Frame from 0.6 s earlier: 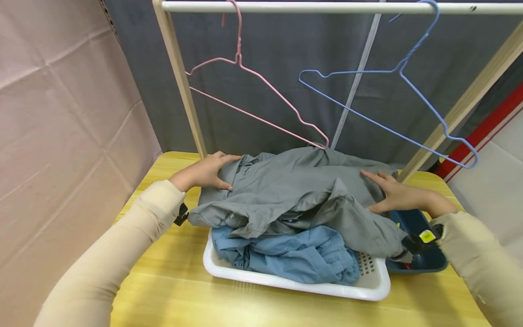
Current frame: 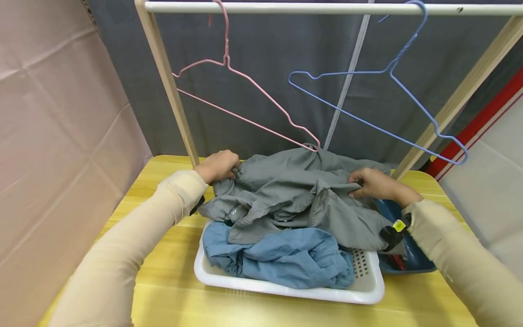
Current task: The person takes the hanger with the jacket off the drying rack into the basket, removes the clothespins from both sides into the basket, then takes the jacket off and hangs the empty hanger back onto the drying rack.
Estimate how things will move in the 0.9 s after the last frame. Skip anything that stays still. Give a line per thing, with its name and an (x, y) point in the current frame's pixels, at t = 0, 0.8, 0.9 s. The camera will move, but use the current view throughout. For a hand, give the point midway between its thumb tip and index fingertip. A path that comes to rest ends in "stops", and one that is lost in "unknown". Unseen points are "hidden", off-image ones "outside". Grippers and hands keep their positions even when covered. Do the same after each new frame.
gray jacket: (296, 195) (302, 178) (305, 172)
left hand: (233, 177) (242, 142) (243, 137)
right hand: (352, 194) (368, 156) (370, 148)

